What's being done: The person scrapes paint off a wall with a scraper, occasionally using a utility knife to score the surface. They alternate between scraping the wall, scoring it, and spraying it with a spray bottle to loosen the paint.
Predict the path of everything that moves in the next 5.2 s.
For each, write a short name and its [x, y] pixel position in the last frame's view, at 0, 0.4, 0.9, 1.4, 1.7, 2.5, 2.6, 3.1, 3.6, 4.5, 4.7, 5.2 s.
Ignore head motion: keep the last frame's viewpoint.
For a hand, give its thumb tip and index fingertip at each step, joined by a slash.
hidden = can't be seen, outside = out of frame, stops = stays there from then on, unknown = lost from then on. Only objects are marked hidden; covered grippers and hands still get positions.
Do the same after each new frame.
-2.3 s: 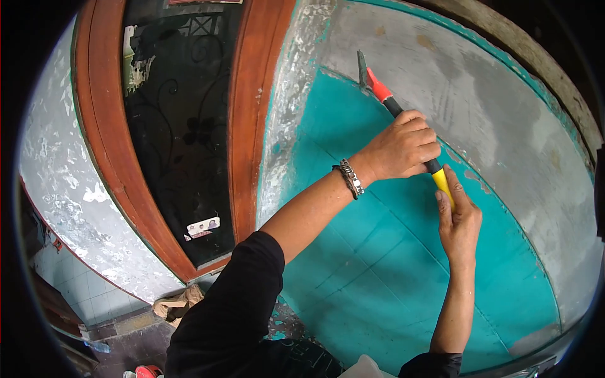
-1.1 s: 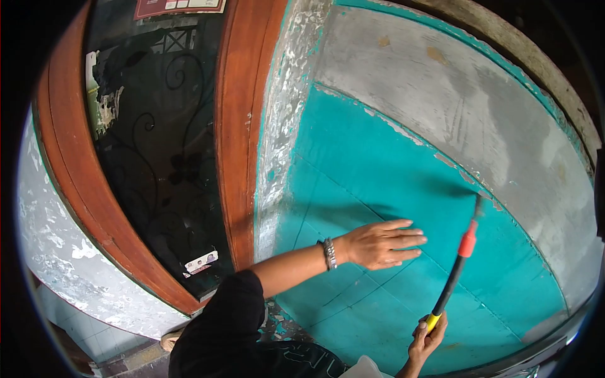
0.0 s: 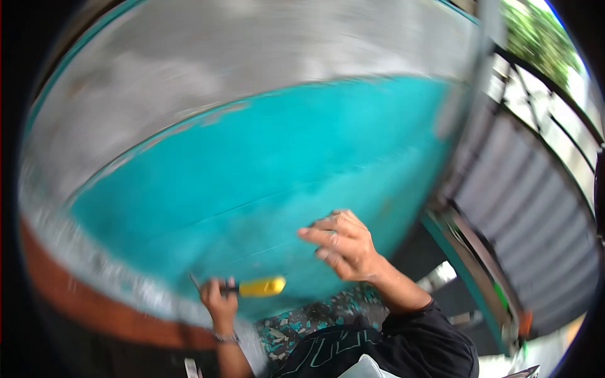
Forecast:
long scraper with red neck and black-yellow handle: [230, 288] [305, 327] [315, 326] [354, 293] [324, 272] [203, 302] [207, 302] [211, 350] [224, 358] [252, 319] [265, 313] [324, 309]
clear spray bottle with orange trigger: [516, 328] [516, 328] [513, 329] [469, 297] [376, 259] [208, 320] [197, 327] [155, 292] [199, 272] [418, 203] [450, 204] [487, 240]
left hand: [231, 280]/[223, 287] [310, 328]/[302, 332] [319, 332]/[311, 337] [370, 293]/[366, 291] [336, 278]/[340, 276] [213, 310]/[231, 303] [215, 312]/[232, 308] [223, 351]/[222, 345] [234, 357]/[232, 356] [260, 323]/[258, 324] [276, 316]/[271, 317] [334, 313]/[327, 313]
right hand: [317, 260]/[306, 237] [491, 311]/[499, 311] [515, 328]/[522, 329] [464, 289]/[467, 281] [373, 254]/[374, 232] [211, 297]/[202, 263] [196, 298]/[186, 275] [140, 258]/[147, 245] [203, 221]/[205, 201] [425, 162]/[422, 158] [455, 169]/[451, 167] [469, 230]/[468, 229]

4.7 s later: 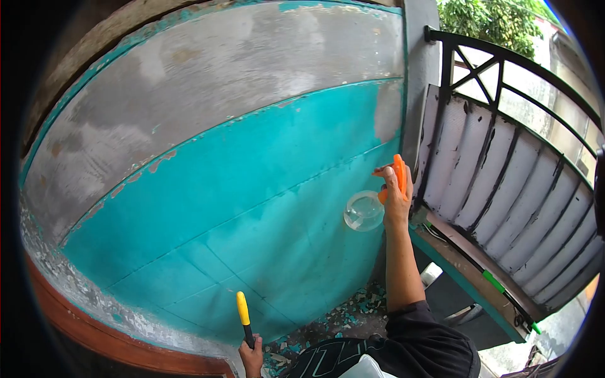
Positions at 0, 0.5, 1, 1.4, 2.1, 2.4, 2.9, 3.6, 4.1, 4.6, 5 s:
long scraper with red neck and black-yellow handle: [248, 334] [302, 324] [326, 325] [328, 330] [332, 329] [336, 319] [367, 291] [351, 287] [379, 266] [365, 217] [375, 162]
clear spray bottle with orange trigger: [374, 202] [433, 245] [434, 181] [425, 200] [442, 223] [467, 251] [505, 302] [518, 316] stops
left hand: [258, 336]/[254, 337] [312, 327]/[306, 328] [336, 328]/[329, 329] [337, 333]/[331, 338] [344, 331]/[336, 333] [348, 316]/[340, 313] [377, 293]/[376, 288] [347, 287]/[351, 283] [375, 277]/[374, 261] [345, 267]/[336, 258] [366, 207]/[351, 193]
right hand: [387, 166]/[386, 165] [433, 224]/[434, 223] [432, 160]/[431, 161] [420, 180]/[420, 182] [437, 213]/[438, 204] [468, 238]/[471, 232] [517, 289]/[521, 287] [510, 312]/[526, 320] [443, 284]/[444, 276] [379, 194]/[371, 196] [381, 138]/[375, 148]

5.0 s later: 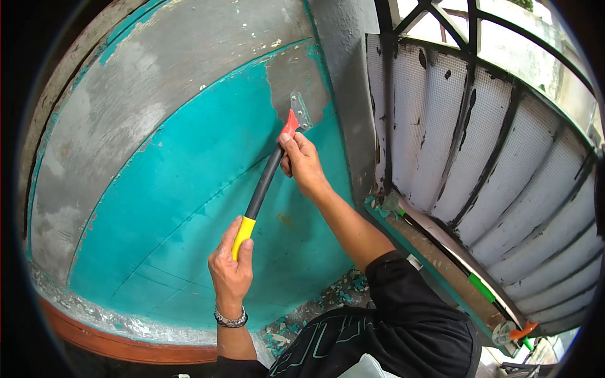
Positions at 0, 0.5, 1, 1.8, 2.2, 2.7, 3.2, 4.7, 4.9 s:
long scraper with red neck and black-yellow handle: [269, 172] [294, 162] [303, 153] [303, 171] [304, 180] [302, 184] [304, 177] [292, 139] [290, 136]
left hand: [248, 238]/[237, 218] [277, 222]/[266, 203] [288, 213]/[277, 193] [286, 230]/[274, 213] [288, 238]/[277, 221] [289, 245]/[276, 229] [289, 236]/[278, 219] [275, 200]/[263, 186] [268, 196]/[255, 181]
right hand: [281, 134]/[280, 146] [304, 124]/[298, 137] [316, 118]/[308, 131] [312, 140]/[303, 152] [313, 148]/[305, 159] [311, 151]/[302, 164] [316, 147]/[307, 158] [303, 102]/[296, 114] [303, 100]/[296, 113]

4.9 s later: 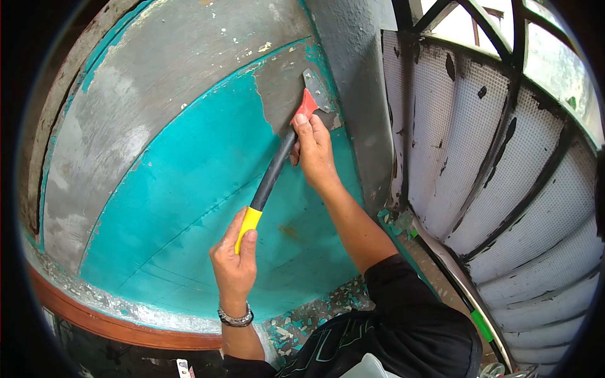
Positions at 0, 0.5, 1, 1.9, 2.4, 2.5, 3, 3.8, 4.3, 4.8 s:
long scraper with red neck and black-yellow handle: [281, 159] [289, 154] [271, 151] [357, 156] [366, 129] [371, 143] [375, 158] [384, 206] [305, 182] [258, 139]
left hand: [251, 228]/[242, 207] [258, 226]/[248, 205] [241, 213]/[235, 195] [336, 289]/[320, 251] [304, 327]/[295, 313] [302, 330]/[293, 316] [299, 336]/[292, 327] [295, 327]/[290, 321] [308, 253]/[291, 213] [219, 192]/[231, 158]
right hand: [299, 115]/[293, 128] [305, 108]/[300, 123] [296, 103]/[290, 117] [356, 119]/[344, 111] [353, 89]/[351, 87] [359, 109]/[358, 109] [365, 125]/[361, 125] [370, 183]/[373, 183] [302, 141]/[320, 127] [290, 123]/[282, 95]

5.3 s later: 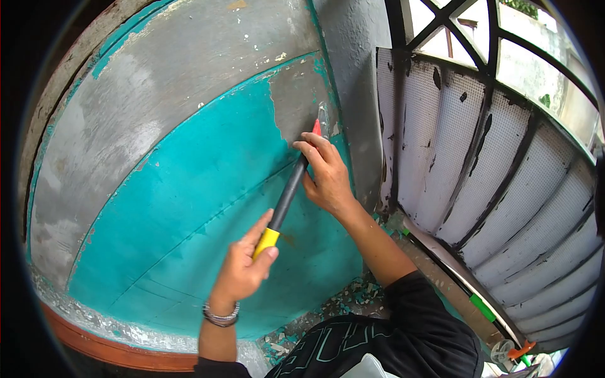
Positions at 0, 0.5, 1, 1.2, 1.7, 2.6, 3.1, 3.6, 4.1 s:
long scraper with red neck and black-yellow handle: [296, 178] [363, 197] [352, 184] [352, 182] [349, 154] [345, 133] [345, 125] [347, 119] [340, 89]
left hand: [275, 249]/[270, 212] [336, 267]/[323, 235] [190, 261]/[169, 254] [193, 259]/[171, 253] unknown
right hand: [308, 167]/[300, 141] [358, 185]/[362, 165] [351, 171]/[354, 161] [351, 168]/[356, 158] [347, 138]/[356, 127] [340, 113]/[351, 100] [340, 96]/[350, 86] [339, 92]/[351, 80] [329, 60]/[343, 48]

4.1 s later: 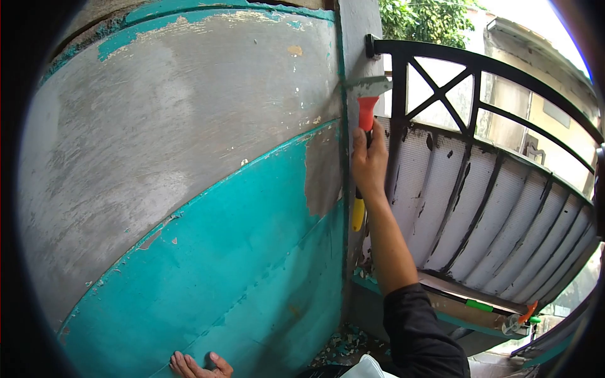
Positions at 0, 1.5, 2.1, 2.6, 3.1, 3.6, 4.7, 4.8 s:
long scraper with red neck and black-yellow handle: [363, 156] [359, 129] [360, 126] [369, 83] [368, 114] [358, 107] [314, 147] [336, 195]
right hand: [358, 128]/[364, 118] [348, 103]/[365, 80] [336, 108]/[340, 76] [343, 67]/[344, 44] [335, 90]/[332, 57] [320, 82]/[318, 46] [286, 143]/[272, 102] [312, 197]/[304, 158]

